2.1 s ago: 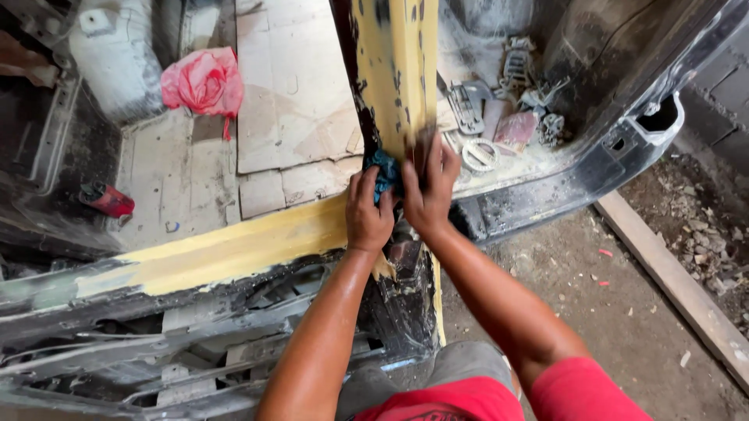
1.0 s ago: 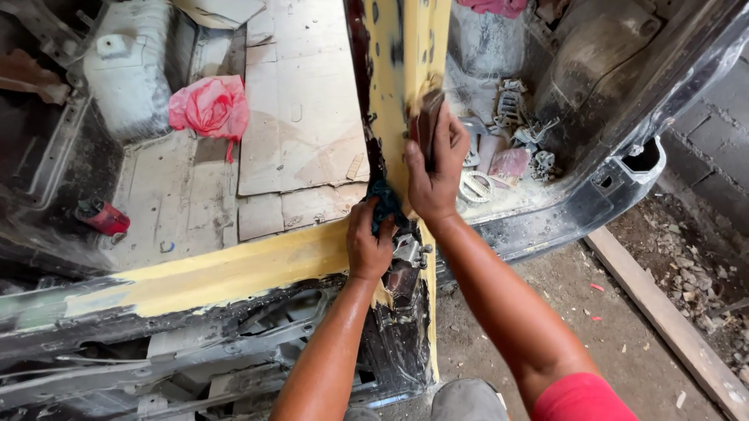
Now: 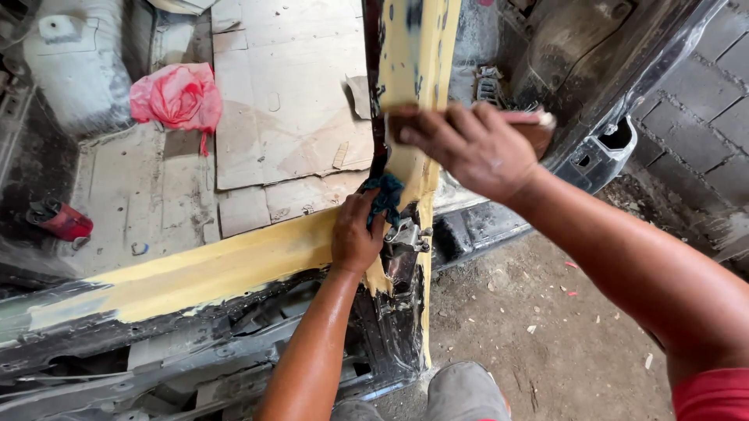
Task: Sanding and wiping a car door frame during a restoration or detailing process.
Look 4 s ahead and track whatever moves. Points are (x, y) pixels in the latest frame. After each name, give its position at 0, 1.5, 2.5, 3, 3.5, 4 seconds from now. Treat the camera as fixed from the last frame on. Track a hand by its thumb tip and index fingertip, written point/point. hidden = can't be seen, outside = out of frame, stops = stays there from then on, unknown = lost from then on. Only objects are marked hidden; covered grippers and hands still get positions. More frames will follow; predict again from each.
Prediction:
brown wooden sanding block with sandpaper: (470, 129) (465, 124) (460, 135) (440, 172) (456, 130) (447, 185)
right hand: (443, 150)/(398, 137) (435, 144)/(388, 112) (432, 156)/(387, 123) (413, 188)/(379, 160) (424, 145)/(384, 109) (410, 199)/(385, 172)

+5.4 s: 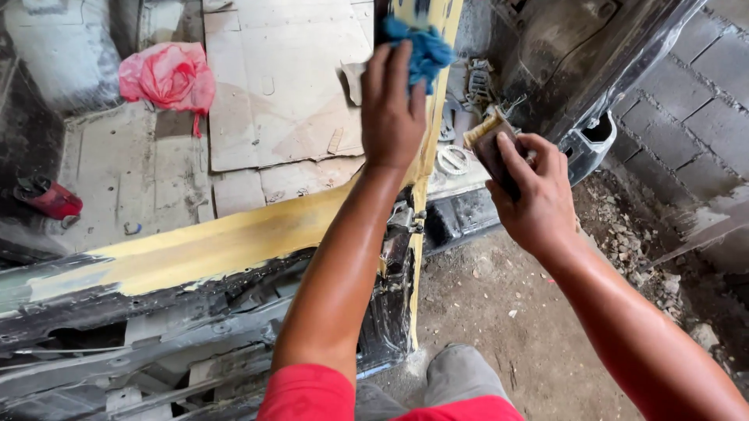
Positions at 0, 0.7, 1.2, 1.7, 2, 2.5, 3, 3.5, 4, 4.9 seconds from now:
blue cloth rag: (421, 51) (402, 113) (364, 199) (364, 198) (365, 198) (365, 201) (362, 202) (417, 201) (418, 236) (378, 250)
brown wooden sanding block with sandpaper: (501, 154) (462, 202) (445, 175) (448, 133) (453, 125) (442, 167) (435, 176) (454, 174) (445, 251) (469, 182)
left hand: (415, 88)/(397, 55) (404, 135)/(390, 106) (358, 212)/(352, 190) (360, 212)/(353, 189) (360, 210)/(354, 190) (361, 213)/(353, 190) (360, 208)/(351, 190) (426, 213)/(427, 200) (429, 256)/(429, 238) (370, 235)/(370, 230)
right hand: (491, 186)/(500, 140) (452, 226)/(445, 187) (416, 187)/(398, 155) (417, 151)/(388, 122) (426, 145)/(390, 118) (406, 176)/(388, 150) (416, 181)/(415, 128) (478, 149)/(460, 126) (473, 245)/(459, 203) (444, 186)/(476, 156)

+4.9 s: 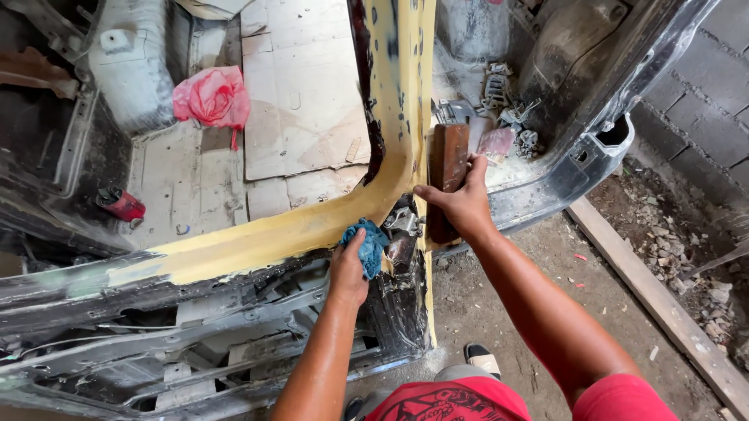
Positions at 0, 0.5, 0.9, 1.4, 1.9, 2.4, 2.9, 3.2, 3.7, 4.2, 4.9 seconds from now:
blue cloth rag: (369, 246) (369, 247) (377, 218) (393, 93) (383, 99) (384, 101) (384, 106) (382, 110) (383, 105) (410, 79) (451, 41)
brown wooden sanding block with sandpaper: (447, 181) (438, 131) (431, 126) (427, 115) (420, 64) (418, 23) (421, 28) (421, 31) (417, 26) (443, 184) (464, 204)
left hand: (360, 232)/(363, 227) (363, 234)/(365, 230) (380, 214)/(379, 209) (398, 112)/(390, 90) (391, 113)/(385, 100) (385, 121)/(382, 108) (388, 124)/(386, 108) (387, 123)/(384, 113) (384, 122)/(384, 105) unknown
right hand: (421, 186)/(455, 155) (433, 137)/(459, 99) (422, 143)/(448, 114) (417, 128)/(443, 90) (408, 88)/(437, 47) (409, 63)/(441, 20) (410, 62)/(445, 20) (412, 70)/(442, 27) (406, 57)/(438, 12) (437, 191)/(454, 164) (459, 200)/(477, 174)

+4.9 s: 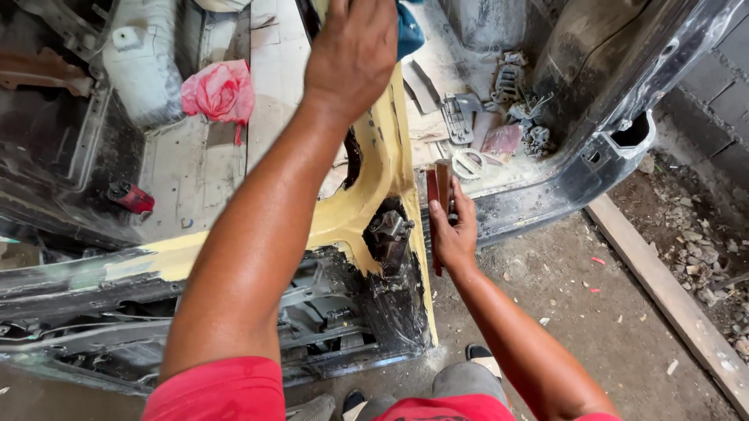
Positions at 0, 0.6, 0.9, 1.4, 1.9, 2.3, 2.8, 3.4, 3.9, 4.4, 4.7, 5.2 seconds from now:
blue cloth rag: (407, 30) (352, 170) (361, 197) (363, 196) (361, 201) (362, 201) (362, 196) (363, 198) (362, 194) (362, 202) stops
brown wooden sanding block with sandpaper: (440, 208) (400, 154) (386, 151) (383, 108) (386, 168) (386, 154) (381, 155) (382, 160) (380, 140) (380, 143) (378, 132) (416, 191)
left hand: (379, 42)/(371, 26) (347, 188)/(342, 166) (355, 208)/(351, 184) (357, 211)/(349, 185) stops
right hand: (435, 204)/(455, 176) (398, 176)/(414, 139) (381, 168)/(398, 134) (377, 148)/(396, 110) (380, 179)/(396, 142) (379, 173)/(395, 134) (378, 171)/(395, 131) (376, 170)/(392, 129) (376, 170)/(394, 129) (376, 167)/(394, 125) (373, 161)/(392, 116) (409, 204)/(427, 168)

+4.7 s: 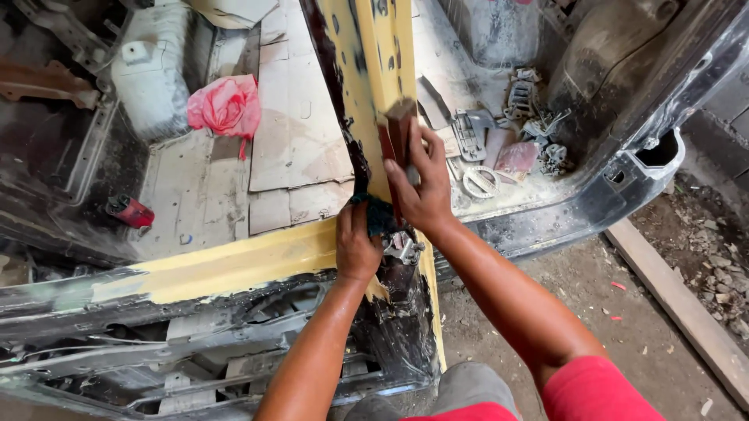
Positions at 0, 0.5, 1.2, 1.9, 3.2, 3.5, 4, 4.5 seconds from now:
blue cloth rag: (377, 213) (381, 217) (387, 223) (390, 199) (393, 179) (392, 185) (390, 177) (389, 186)
brown wooden sanding block with sandpaper: (397, 143) (433, 204) (437, 186) (421, 155) (426, 177) (423, 144) (426, 179) (426, 166)
right hand: (390, 171)/(411, 126) (425, 217)/(444, 180) (428, 206)/(436, 178) (410, 178)/(422, 151) (421, 193)/(428, 167) (414, 172)/(425, 145) (420, 189)/(426, 166) (415, 175)/(424, 147)

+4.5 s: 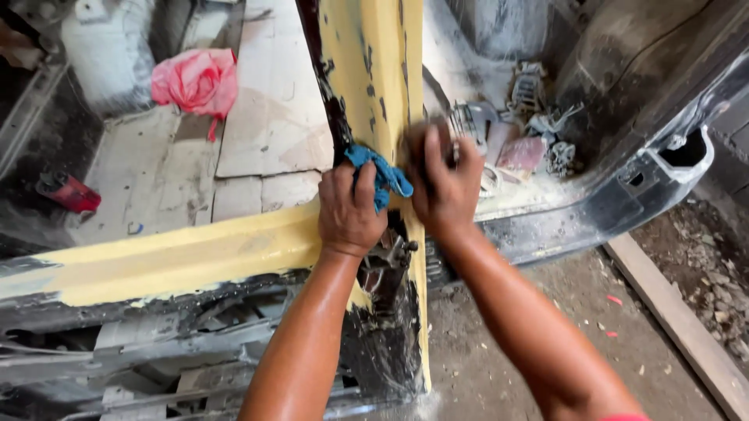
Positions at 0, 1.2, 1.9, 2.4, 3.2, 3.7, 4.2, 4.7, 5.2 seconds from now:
blue cloth rag: (379, 174) (381, 179) (379, 171) (379, 167) (382, 163) (415, 150) outside outside (446, 119)
brown wooden sanding block with sandpaper: (431, 150) (431, 103) (425, 190) (427, 170) (434, 203) (465, 217) (482, 237) (485, 249) (487, 245)
left hand: (380, 187)/(373, 157) (382, 190)/(372, 161) (380, 187)/(371, 157) (385, 183)/(371, 156) (378, 185)/(372, 150) (420, 161)/(421, 142) (421, 32)/(423, 6) outside (423, 137)/(416, 124)
right hand: (415, 162)/(431, 123) (412, 133)/(430, 93) (413, 199)/(423, 173) (415, 189)/(426, 157) (420, 226)/(441, 188) (448, 215)/(481, 171) (467, 232)/(493, 188) (472, 236)/(492, 193) (476, 235)/(496, 189)

